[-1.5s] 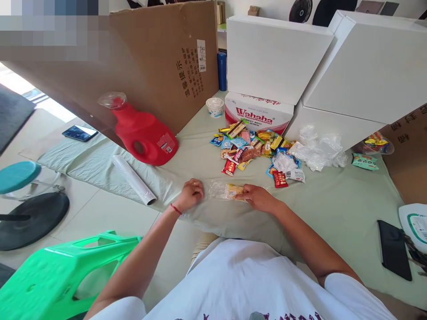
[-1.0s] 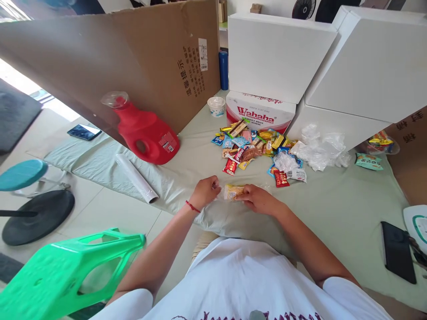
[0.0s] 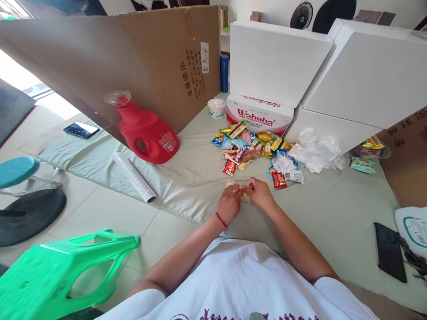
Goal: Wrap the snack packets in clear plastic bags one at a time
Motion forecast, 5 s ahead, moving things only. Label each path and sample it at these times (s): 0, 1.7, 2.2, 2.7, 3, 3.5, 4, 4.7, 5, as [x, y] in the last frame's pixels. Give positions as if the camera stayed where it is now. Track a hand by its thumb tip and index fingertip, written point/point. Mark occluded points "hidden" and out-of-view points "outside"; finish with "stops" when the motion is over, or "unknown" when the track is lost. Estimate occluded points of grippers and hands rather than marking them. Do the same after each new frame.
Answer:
yellow snack packet in clear wrap: [244, 192] [356, 172] [357, 164] [363, 171] stops
clear plastic sheet: hidden hidden hidden hidden hidden hidden [266, 194] [288, 189] [271, 211]
crumpled clear plastic bag: hidden hidden hidden hidden hidden hidden [278, 188] [303, 182] [284, 187]
left hand: [240, 193]/[245, 193] [206, 209]/[208, 205] [206, 208]/[207, 206] [206, 207]/[208, 205] [206, 207]/[209, 206] [231, 200]/[236, 203] [264, 202]/[255, 184] [274, 215]/[274, 216] [277, 196]/[273, 200]
right hand: [247, 187]/[247, 189] [360, 167]/[361, 169] [369, 163]/[378, 164] [321, 173]/[324, 168] [319, 177]/[319, 174] [321, 178]/[320, 180] [279, 196]/[280, 199] [306, 190]/[305, 186] [289, 190]/[287, 191]

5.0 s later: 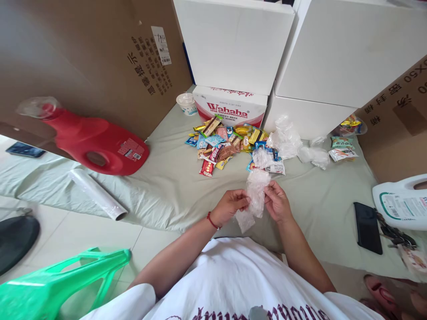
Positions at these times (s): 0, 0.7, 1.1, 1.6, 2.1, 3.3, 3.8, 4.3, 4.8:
clear plastic sheet: [248, 212] [206, 195] [215, 187] [229, 186] [232, 175] [243, 189] [257, 195] [259, 198] [236, 202]
crumpled clear plastic bag: [259, 184] [262, 167] [285, 142] stops
left hand: [252, 196]/[250, 199] [204, 204]/[204, 206] [214, 195]/[212, 196] [221, 192]/[217, 193] [219, 183]/[216, 183] [219, 201]/[218, 200] [239, 203]/[236, 202] [245, 194]/[246, 193] [212, 209]/[207, 209]
right hand: [266, 186]/[265, 186] [264, 176]/[263, 169] [286, 138]/[292, 133] [231, 185]/[234, 185] [240, 183]/[242, 184] [263, 181]/[264, 183] [268, 174]/[270, 179] [259, 178]/[261, 178] [267, 176]/[267, 179]

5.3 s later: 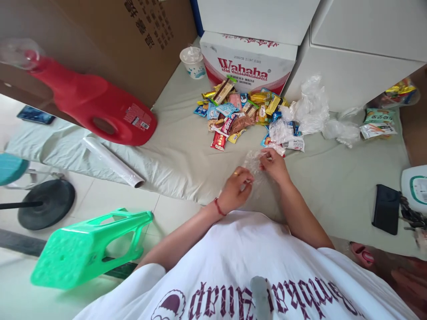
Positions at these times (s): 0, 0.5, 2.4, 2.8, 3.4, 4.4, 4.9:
clear plastic sheet: [254, 169] [259, 174] [241, 172] [243, 177] [247, 177] [251, 181] [242, 177]
left hand: [249, 185]/[253, 184] [248, 176]/[255, 170] [210, 150]/[209, 154] [207, 148]/[206, 152] unknown
right hand: [258, 155]/[260, 153] [273, 168]/[274, 169] [278, 150]/[279, 149] [274, 176]/[277, 171] [235, 197]/[232, 195] [286, 213]/[274, 209] [259, 183]/[254, 179]

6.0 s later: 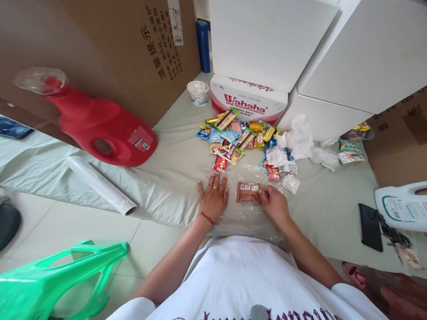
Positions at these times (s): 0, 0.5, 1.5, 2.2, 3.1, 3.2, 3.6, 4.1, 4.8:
clear plastic sheet: [248, 206] [248, 206] [248, 206] [248, 206] [250, 202] [250, 198] [250, 191] [251, 188] [260, 193]
brown snack packet: [248, 192] [251, 202] [251, 202] [251, 202] [251, 202] hidden hidden hidden hidden
green-edged wafer packet: [246, 140] [246, 141] [246, 194] [247, 195] [250, 194] [250, 194] [250, 194] [250, 194] [254, 194]
left hand: [227, 189]/[227, 177] [227, 190]/[226, 178] [227, 190]/[225, 178] [221, 189]/[219, 177] [225, 187]/[222, 190] [227, 182]/[224, 180] [225, 195]/[224, 192] [214, 181]/[214, 175] [253, 196]/[254, 191]
right hand: [260, 189]/[261, 193] [246, 142]/[249, 140] [249, 200]/[243, 187] [252, 209]/[250, 188] [278, 193]/[276, 196] [275, 190]/[274, 194] [274, 188]/[274, 193] [274, 187]/[276, 193] [254, 170]/[253, 169]

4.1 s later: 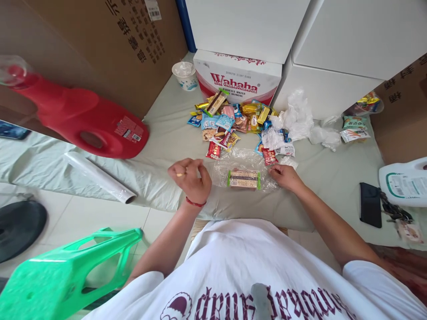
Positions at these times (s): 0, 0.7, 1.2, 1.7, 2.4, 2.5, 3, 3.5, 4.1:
clear plastic sheet: [246, 173] [254, 177] [242, 177] [240, 179] [248, 178] [251, 180] [255, 179] [237, 180] [256, 186]
green-edged wafer packet: [244, 179] [248, 178] [241, 179] [238, 180] [246, 180] [248, 181] [246, 180] [237, 181] [253, 187]
left hand: [204, 167]/[204, 161] [246, 180]/[249, 176] [240, 183]/[242, 188] [219, 164]/[217, 164] [240, 176]/[243, 178] [240, 180]/[244, 176] [242, 184]/[250, 174] [233, 175]/[228, 161] [256, 200]/[259, 201]
right hand: [269, 170]/[272, 177] [248, 155]/[248, 153] [247, 185]/[237, 178] [247, 187]/[234, 183] [247, 193]/[242, 188] [260, 179]/[255, 176] [269, 176]/[268, 176] [244, 180]/[239, 178] [267, 184]/[259, 186]

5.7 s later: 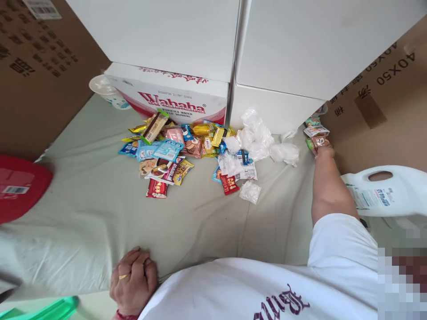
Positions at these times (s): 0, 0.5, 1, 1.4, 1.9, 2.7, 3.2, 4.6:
clear plastic sheet: [232, 144] [232, 144] [232, 144] [231, 142] [194, 227] [204, 223] [203, 235] [200, 223]
left hand: [148, 260]/[150, 255] [148, 259]/[151, 256] [148, 260]/[152, 257] [146, 265]/[150, 261] [191, 239]/[188, 228] [181, 230]/[180, 227] [174, 229]/[169, 227] [149, 235]/[147, 232]

